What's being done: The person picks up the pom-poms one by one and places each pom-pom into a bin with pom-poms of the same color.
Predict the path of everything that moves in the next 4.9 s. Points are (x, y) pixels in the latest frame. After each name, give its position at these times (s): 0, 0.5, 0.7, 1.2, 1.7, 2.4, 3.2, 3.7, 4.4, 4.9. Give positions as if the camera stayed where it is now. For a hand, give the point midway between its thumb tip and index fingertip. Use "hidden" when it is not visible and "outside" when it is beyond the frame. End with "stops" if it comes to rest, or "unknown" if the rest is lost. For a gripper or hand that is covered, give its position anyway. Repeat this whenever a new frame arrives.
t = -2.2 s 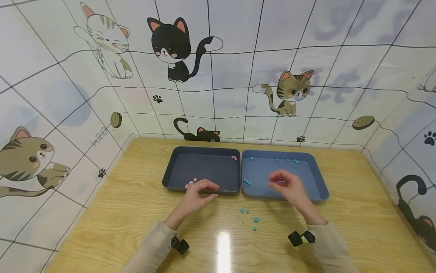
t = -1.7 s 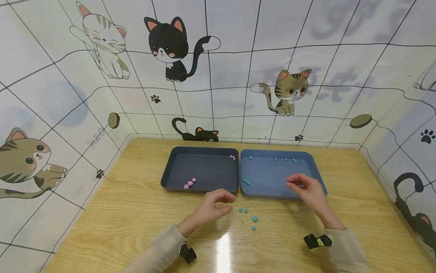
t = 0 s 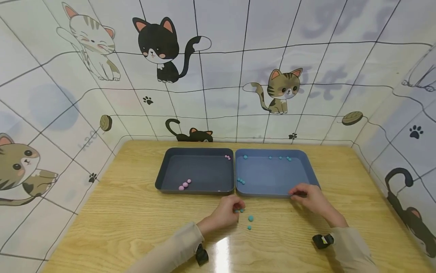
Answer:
small teal pom-pom: (237, 211) hidden hidden hidden hidden (268, 192) stops
left hand: (242, 211) (250, 204) (253, 197) (260, 178) (268, 171) (271, 169) (264, 176) (256, 187) (252, 210) (247, 211)

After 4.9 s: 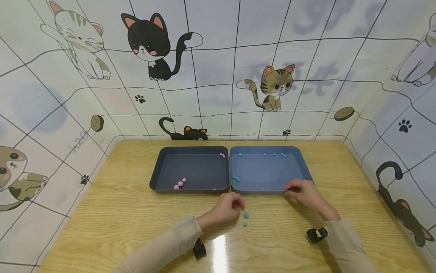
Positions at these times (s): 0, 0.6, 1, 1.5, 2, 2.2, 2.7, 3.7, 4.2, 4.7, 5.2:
left hand: (243, 209) (243, 210) (249, 209) (253, 191) (256, 176) (256, 174) (257, 166) (258, 163) (258, 170) (258, 186) (258, 204)

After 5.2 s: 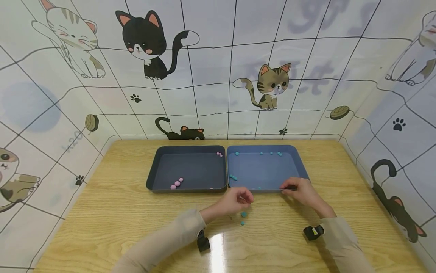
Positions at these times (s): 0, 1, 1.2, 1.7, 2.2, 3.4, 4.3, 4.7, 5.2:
large teal pom-pom: (243, 214) (243, 213) (242, 213) (243, 211) (251, 199) hidden (252, 175) hidden hidden
left hand: (254, 204) (250, 214) (249, 215) (250, 212) (258, 201) (259, 171) (258, 160) (258, 165) (259, 176)

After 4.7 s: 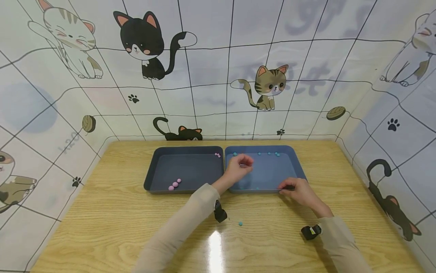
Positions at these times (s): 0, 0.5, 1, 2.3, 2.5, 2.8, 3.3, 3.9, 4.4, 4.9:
left hand: (256, 165) (257, 176) (254, 193) (247, 222) (246, 222) (245, 222) (252, 212) (254, 192) (259, 176) (263, 168)

